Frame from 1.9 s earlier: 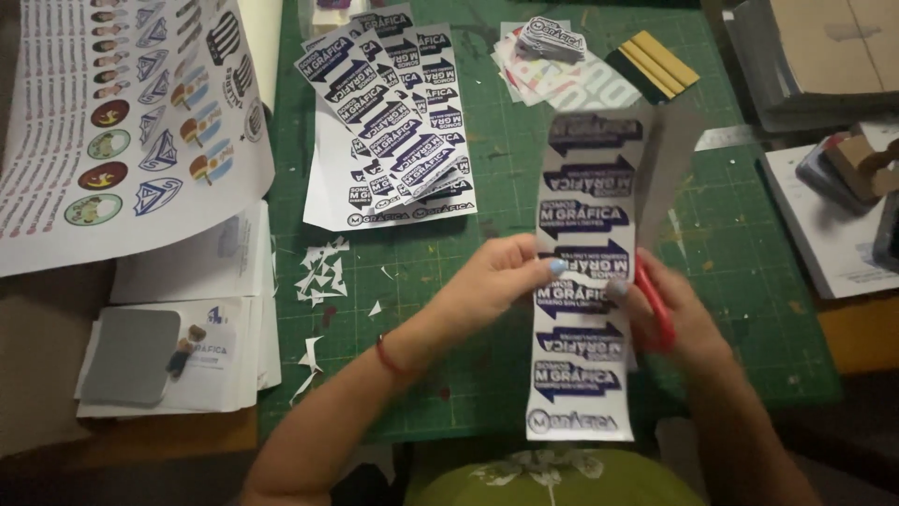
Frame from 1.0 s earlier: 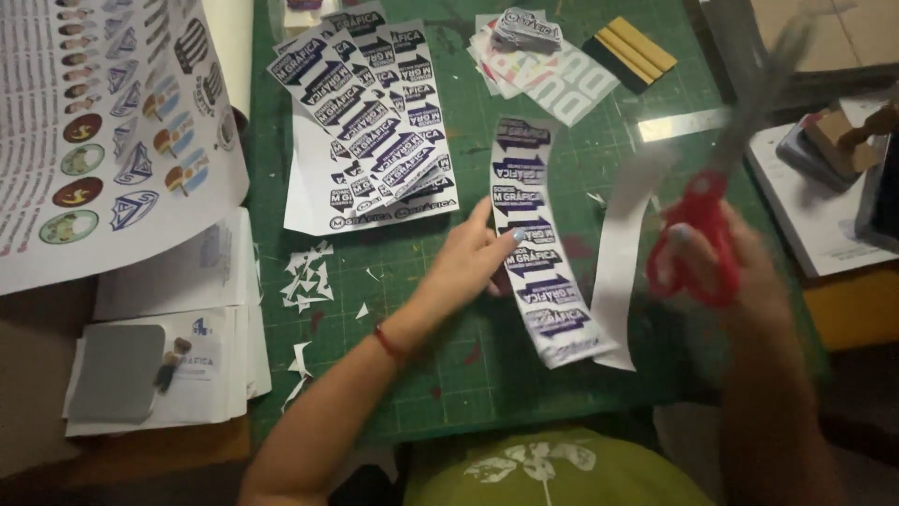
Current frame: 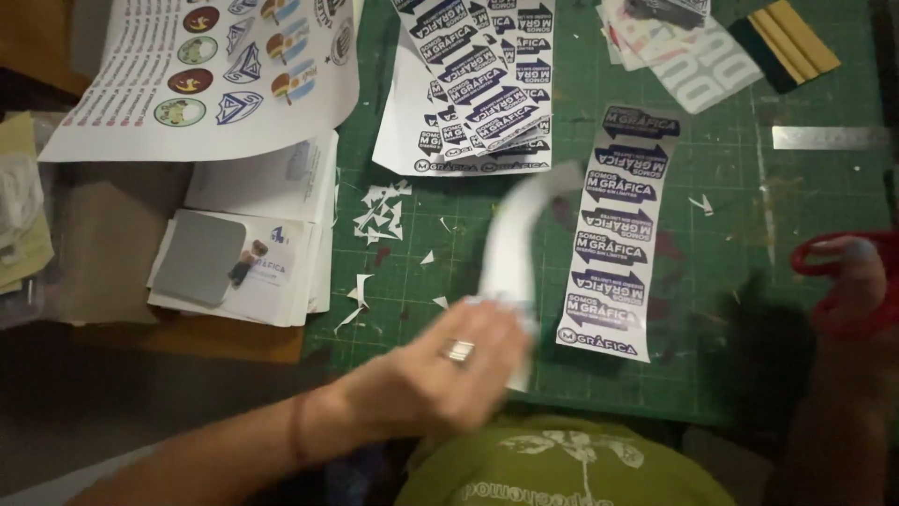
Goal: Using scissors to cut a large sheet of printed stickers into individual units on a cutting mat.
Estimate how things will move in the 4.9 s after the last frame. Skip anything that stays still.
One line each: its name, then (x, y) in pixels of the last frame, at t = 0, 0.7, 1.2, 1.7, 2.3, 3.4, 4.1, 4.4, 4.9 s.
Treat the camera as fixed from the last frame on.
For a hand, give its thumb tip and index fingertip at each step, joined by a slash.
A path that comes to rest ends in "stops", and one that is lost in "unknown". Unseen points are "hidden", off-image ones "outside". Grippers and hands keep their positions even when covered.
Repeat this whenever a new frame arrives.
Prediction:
red-handled scissors: (860, 270) (895, 265) (856, 224) (708, 78) outside (780, 292) stops
strip of purple logo stickers: (618, 233) (618, 233) (618, 233) (621, 240) (622, 273) (615, 270) (619, 273) (619, 277) (620, 283)
blank white paper strip: (506, 260) (360, 222) (371, 224) stops
left hand: (527, 340)/(527, 319) (329, 328)/(371, 277) (571, 383)/(619, 312) (589, 352)/(615, 298) (668, 199)/(671, 213) (659, 195)/(650, 208) (664, 197)/(655, 210) (667, 199)/(655, 214) (669, 209)/(663, 228)
right hand: (799, 301)/(798, 242) (826, 256)/(879, 238) (792, 235)/(814, 215) (694, 123)/(714, 75) (819, 235)/(834, 209) (783, 341)/(765, 317) (782, 346)/(766, 310) (789, 352)/(774, 325) (787, 350)/(776, 331)

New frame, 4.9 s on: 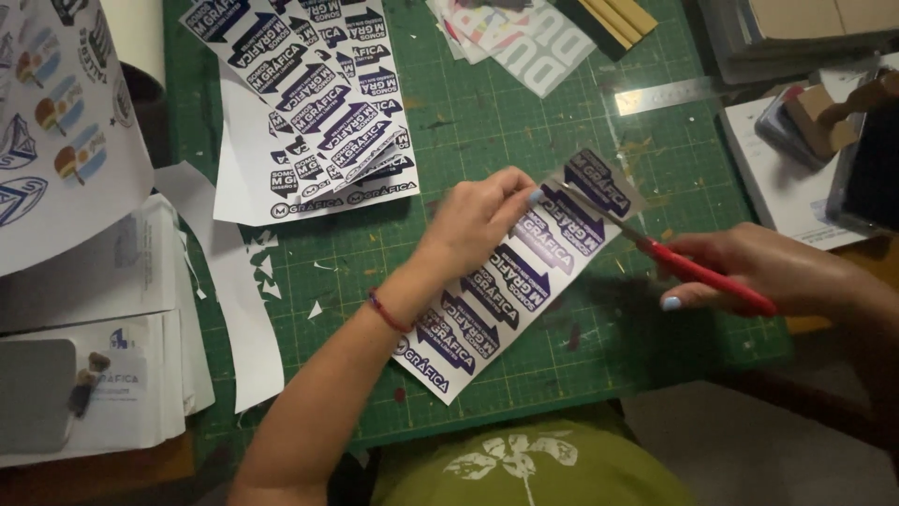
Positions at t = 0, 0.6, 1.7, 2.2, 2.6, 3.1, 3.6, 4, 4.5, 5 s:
red-handled scissors: (653, 249) (649, 248) (668, 243) (649, 229) (648, 227) (641, 231) (635, 226) (640, 229) (650, 207) (663, 203)
strip of purple logo stickers: (517, 271) (520, 286) (527, 246) (527, 247) (526, 247) (524, 255) (527, 257) (526, 261) (543, 247) (544, 243)
left hand: (534, 194)/(535, 213) (549, 204)/(551, 219) (528, 185)/(530, 201) (529, 188)/(531, 205) (529, 188)/(532, 205) (533, 194)/(534, 213) (534, 198)/(533, 216) (536, 200)/(534, 218) (542, 213)/(542, 224) (535, 201)/(537, 215)
right hand: (668, 298)/(659, 280) (655, 292)/(650, 280) (683, 295)/(670, 262) (661, 280)/(654, 257) (658, 277)/(651, 253) (651, 270)/(636, 252) (643, 267)/(631, 244) (652, 270)/(645, 260) (657, 245)/(646, 214) (676, 249)/(658, 228)

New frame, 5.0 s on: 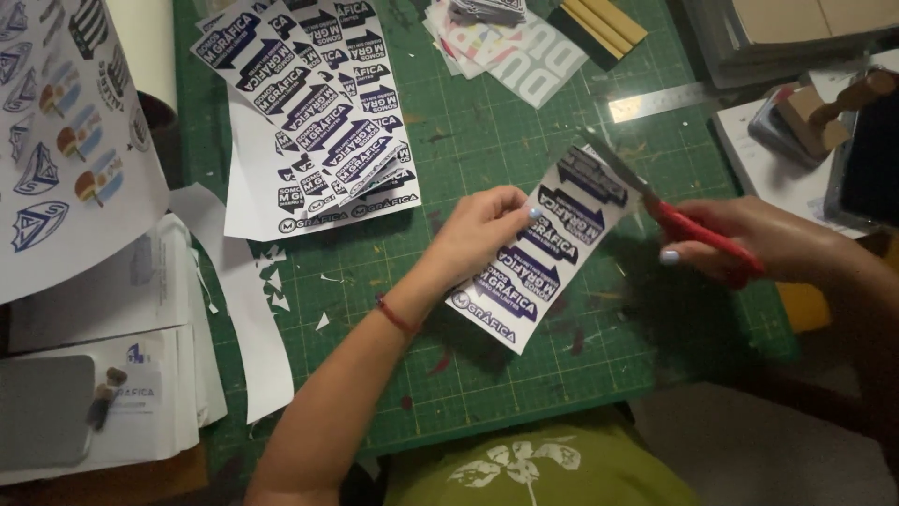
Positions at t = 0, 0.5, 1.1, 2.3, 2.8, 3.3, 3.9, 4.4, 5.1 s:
red-handled scissors: (660, 208) (668, 244) (653, 229) (636, 236) (653, 215) (662, 192) (658, 134) stops
strip of purple logo stickers: (544, 250) (538, 239) (537, 240) (535, 264) (551, 237) (554, 234) (548, 227) (553, 224) (555, 221)
left hand: (533, 210)/(536, 223) (527, 200)/(529, 216) (528, 202)/(530, 218) (537, 222)/(540, 235) (538, 216)/(538, 231) (531, 205)/(534, 220) (526, 198)/(531, 214) (531, 212)/(537, 201) (520, 222)/(546, 205)
right hand: (675, 252)/(657, 232) (678, 292)/(674, 275) (663, 274)/(659, 259) (652, 277)/(637, 259) (658, 250)/(660, 224) (664, 217)/(654, 197) (614, 172)/(622, 139) (624, 164)/(626, 134) (622, 163)/(626, 135)

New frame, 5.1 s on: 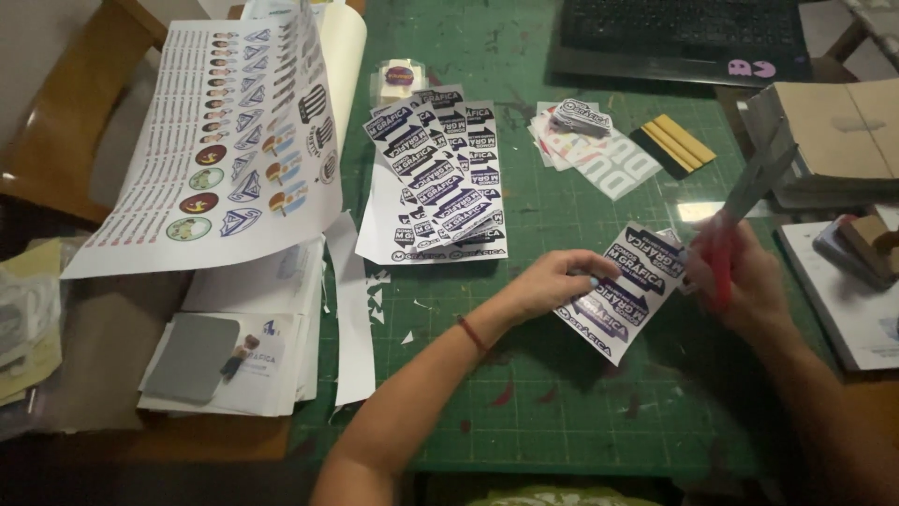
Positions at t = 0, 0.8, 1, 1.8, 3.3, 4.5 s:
red-handled scissors: (726, 229) (718, 228) (718, 229) (726, 227) (727, 226) (727, 303)
strip of purple logo stickers: (624, 292) (617, 290) (617, 290) (620, 291) (619, 296) (592, 252)
left hand: (593, 288)/(617, 278) (590, 286)/(616, 272) (590, 287)/(616, 272) (597, 290)/(621, 272) (603, 271)/(614, 284) (574, 230)/(575, 252)
right hand: (689, 253)/(694, 230) (688, 257)/(692, 231) (688, 256)/(693, 231) (691, 262)/(690, 237) (692, 261)/(693, 232) (718, 345)/(713, 313)

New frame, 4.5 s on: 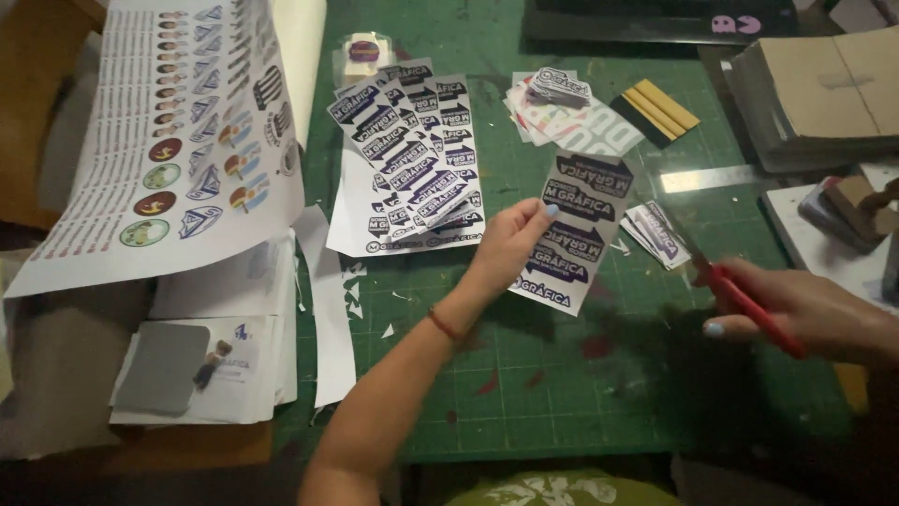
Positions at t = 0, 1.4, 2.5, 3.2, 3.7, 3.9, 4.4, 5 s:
red-handled scissors: (714, 275) (685, 263) (712, 211) (699, 268) (714, 322) (682, 314) (665, 305) (661, 302)
strip of purple logo stickers: (573, 232) (584, 253) (551, 203) (579, 270) (564, 255) (568, 265) (571, 282) (579, 292)
left hand: (553, 209)/(556, 233) (567, 231)/(557, 256) (533, 207)/(533, 201) (565, 242)/(562, 267) (545, 231)/(538, 256) (556, 242)/(548, 265) (561, 255)/(553, 276) (572, 263)/(564, 284)
right hand: (705, 320)/(699, 286) (691, 301)/(684, 279) (787, 253)/(709, 247) (728, 298)/(684, 302) (721, 374)/(698, 342) (690, 367)/(673, 338) (687, 355)/(650, 332) (674, 353)/(648, 323)

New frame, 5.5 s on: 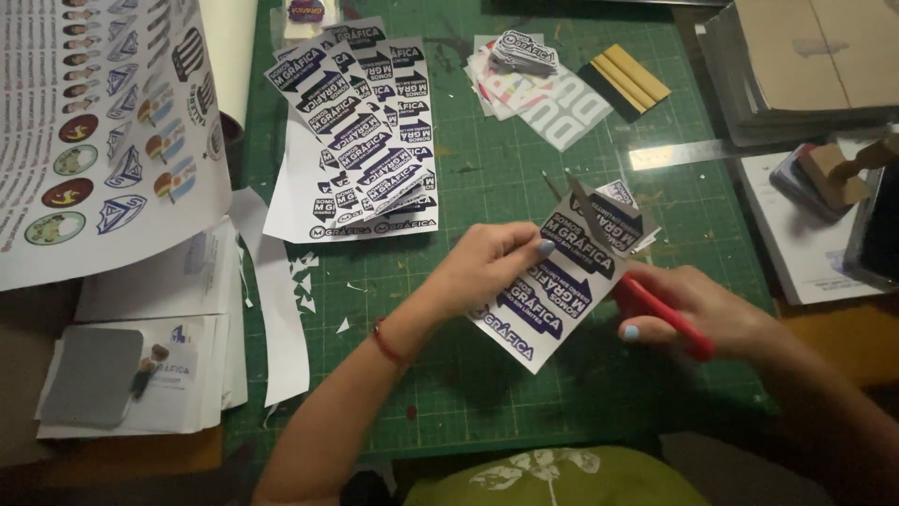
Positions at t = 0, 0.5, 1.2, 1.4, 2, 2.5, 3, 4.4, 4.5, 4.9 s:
red-handled scissors: (628, 284) (635, 283) (666, 275) (660, 273) (675, 254) (665, 251) (674, 247) (661, 273) (657, 276) (651, 247)
strip of purple logo stickers: (552, 281) (552, 293) (593, 279) (577, 285) (567, 269) (577, 286) (579, 287) (526, 191) (516, 178) (525, 188)
left hand: (548, 250)/(548, 269) (549, 261)/(554, 276) (565, 271)/(564, 281) (555, 272)/(555, 281) (545, 256)/(544, 269) (554, 266)/(556, 256) (556, 278)/(574, 274) (507, 201)/(502, 189) (496, 191)/(486, 169) (506, 198)/(496, 147)
right hand: (629, 330)/(594, 296) (642, 335)/(617, 303) (668, 312)/(661, 297) (666, 309)/(658, 297) (648, 295)/(646, 271) (637, 293)/(637, 260) (644, 289)/(645, 257) (647, 314)/(643, 278) (651, 316)/(637, 285) (648, 296)/(641, 269)

